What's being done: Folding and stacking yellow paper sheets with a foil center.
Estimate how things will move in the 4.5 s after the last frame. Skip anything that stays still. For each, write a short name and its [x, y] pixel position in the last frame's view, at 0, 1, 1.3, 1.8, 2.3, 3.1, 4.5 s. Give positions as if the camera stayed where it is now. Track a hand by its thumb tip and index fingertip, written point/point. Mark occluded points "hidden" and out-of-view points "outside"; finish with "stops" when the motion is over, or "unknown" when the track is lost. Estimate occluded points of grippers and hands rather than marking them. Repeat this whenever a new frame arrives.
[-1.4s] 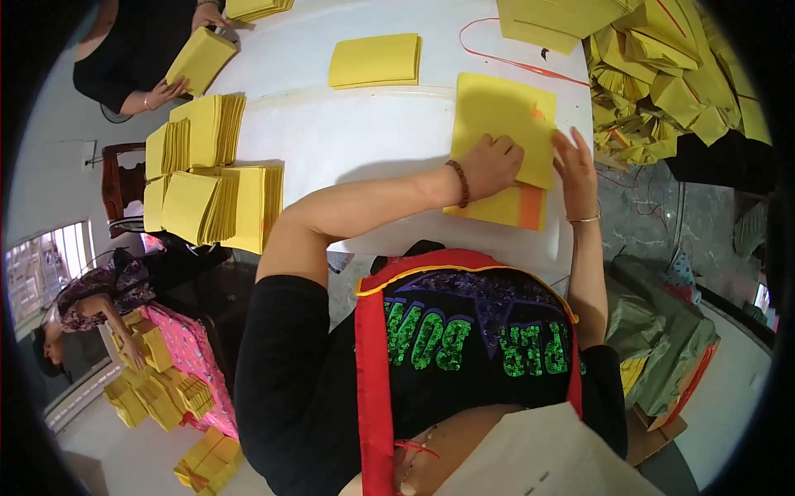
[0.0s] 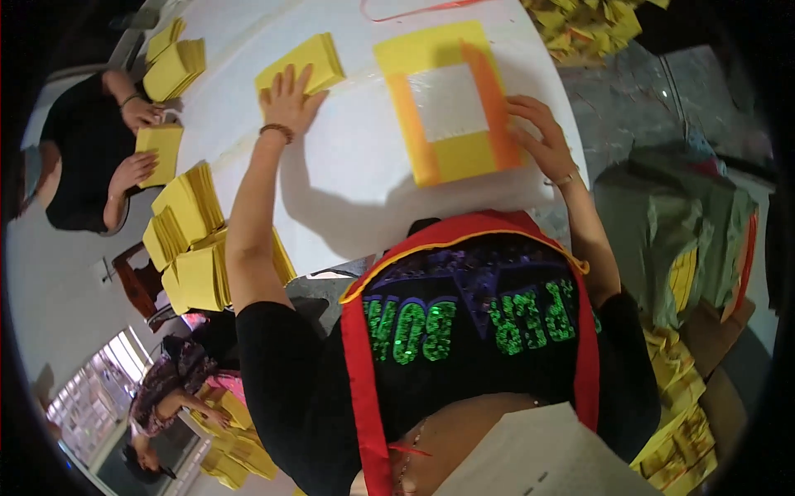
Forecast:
yellow paper sheet with foil center: [447, 103] [451, 99] [454, 100] [462, 104] [454, 84] [442, 66] [455, 102]
left hand: [321, 94]/[308, 67] [459, 152]/[457, 147] [463, 149]/[458, 148] [447, 146]/[454, 135] [406, 110]/[403, 108] [403, 77]/[392, 84] [416, 112]/[399, 92]
right hand: [512, 130]/[508, 110] [516, 115]/[501, 102] [519, 115]/[503, 101] [511, 124]/[503, 109] [499, 110]/[492, 95] [488, 69]/[494, 59] [503, 105]/[507, 102]

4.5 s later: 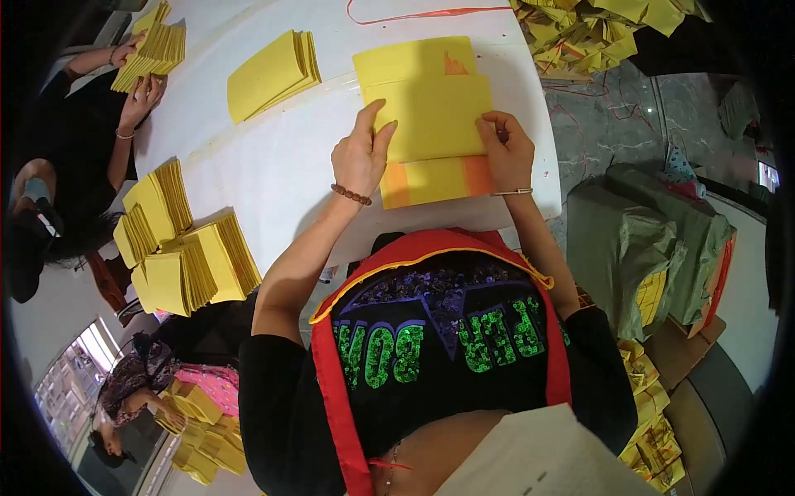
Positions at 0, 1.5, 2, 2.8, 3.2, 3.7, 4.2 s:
yellow paper sheet with foil center: [432, 119] [437, 116] [289, 60] [270, 76] stops
left hand: [390, 126]/[375, 103] [443, 155]/[457, 123] [279, 83]/[293, 48] [293, 95]/[287, 65] [289, 93]/[280, 59] [339, 112]/[349, 75] [430, 186]/[431, 174]
right hand: [482, 124]/[487, 120] [485, 136]/[469, 115] [542, 123]/[531, 110] [508, 137]/[503, 125] [497, 147]/[497, 125] [484, 148]/[481, 132] [498, 137]/[479, 134]

